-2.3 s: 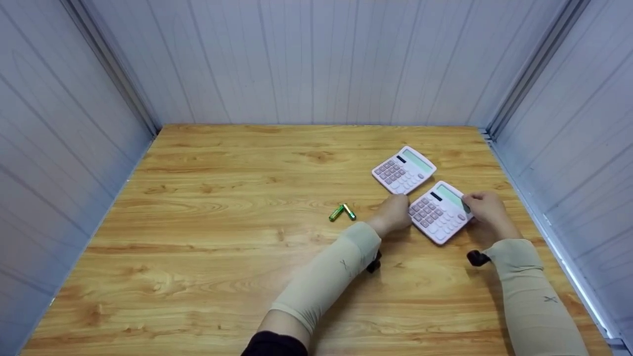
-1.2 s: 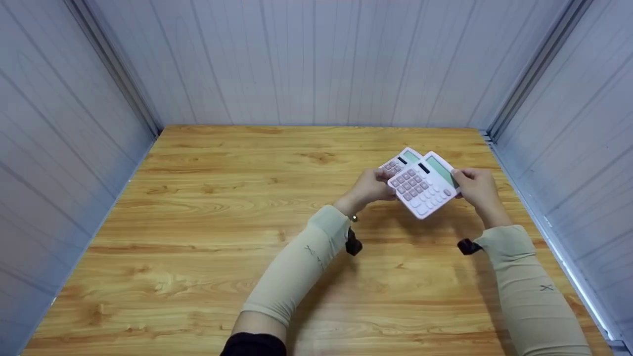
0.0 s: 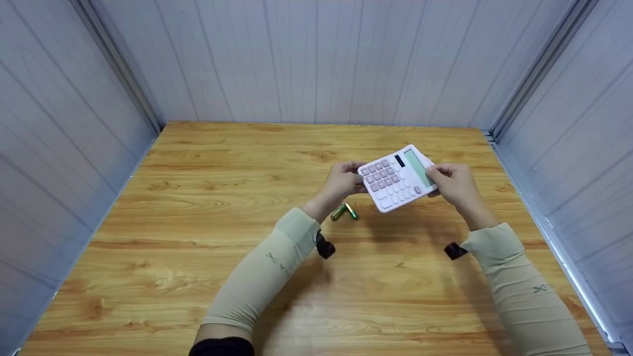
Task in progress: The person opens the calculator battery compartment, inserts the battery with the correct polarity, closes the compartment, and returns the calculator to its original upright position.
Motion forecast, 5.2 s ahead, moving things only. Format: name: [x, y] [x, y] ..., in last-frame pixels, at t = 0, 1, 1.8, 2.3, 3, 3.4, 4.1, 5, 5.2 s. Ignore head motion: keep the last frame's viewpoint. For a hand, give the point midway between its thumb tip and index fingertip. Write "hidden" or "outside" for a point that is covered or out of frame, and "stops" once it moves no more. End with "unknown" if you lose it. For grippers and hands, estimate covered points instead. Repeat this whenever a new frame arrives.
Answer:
pale pink calculator: [398, 178] [375, 182] [358, 191] [355, 199] [353, 201] [358, 199] [363, 199] [371, 202] [370, 201]
left hand: [363, 171] [340, 167] [327, 176] [325, 181] [323, 182] [325, 180] [336, 189] [348, 201] [348, 200]
right hand: [422, 168] [399, 179] [381, 193] [376, 189] [374, 189] [379, 186] [382, 189] stops

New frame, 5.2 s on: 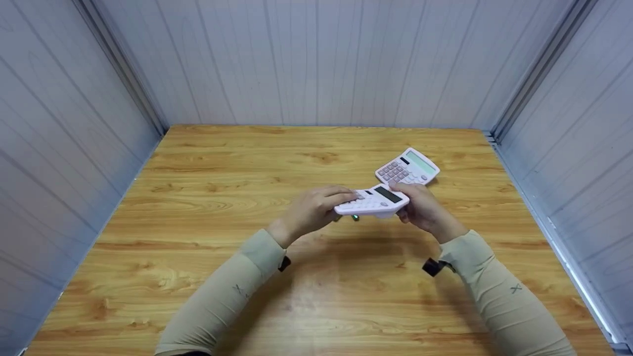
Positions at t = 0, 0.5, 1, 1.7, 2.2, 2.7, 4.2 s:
pale pink calculator: [371, 202] [370, 198] [364, 189] [358, 187] [354, 186] [353, 190] [352, 191]
left hand: [348, 201] [353, 201] [350, 194] [344, 181] stops
right hand: [386, 189] [394, 174] [389, 178] [383, 178] [379, 181] [380, 181] [366, 177]

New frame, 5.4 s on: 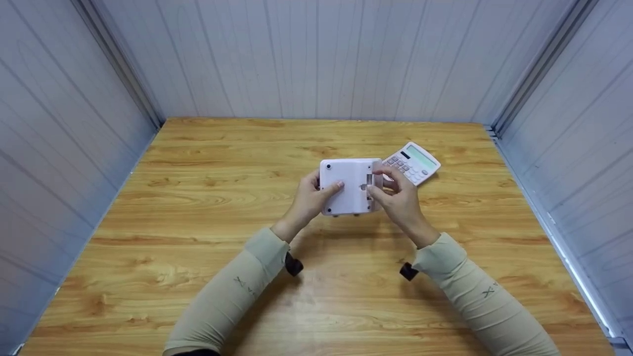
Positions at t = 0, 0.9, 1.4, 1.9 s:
pale pink calculator: [350, 186] [351, 186] [345, 184] [337, 180]
small pale pink battery cover: [376, 185] [371, 188] [383, 185] [393, 189]
left hand: [338, 177] [340, 177] [333, 174] [324, 171]
right hand: [367, 178] [363, 185] [377, 181] [387, 187]

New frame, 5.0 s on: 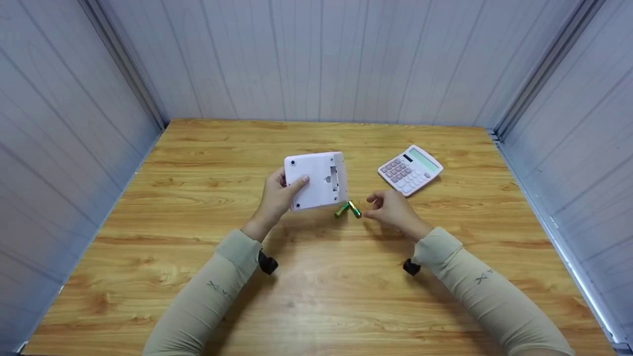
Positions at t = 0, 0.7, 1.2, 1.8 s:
right hand: [363, 207] [352, 208] [350, 208] [354, 202]

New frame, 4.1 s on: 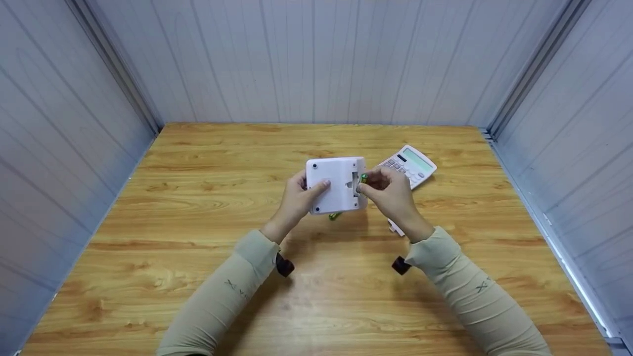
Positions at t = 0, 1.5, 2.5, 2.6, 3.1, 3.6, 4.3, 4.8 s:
green and gold battery: [362, 181] [361, 191] [359, 192] stops
right hand: [357, 179] [363, 176] [361, 179] [361, 179] [374, 192] [385, 203] [388, 220] [387, 229]

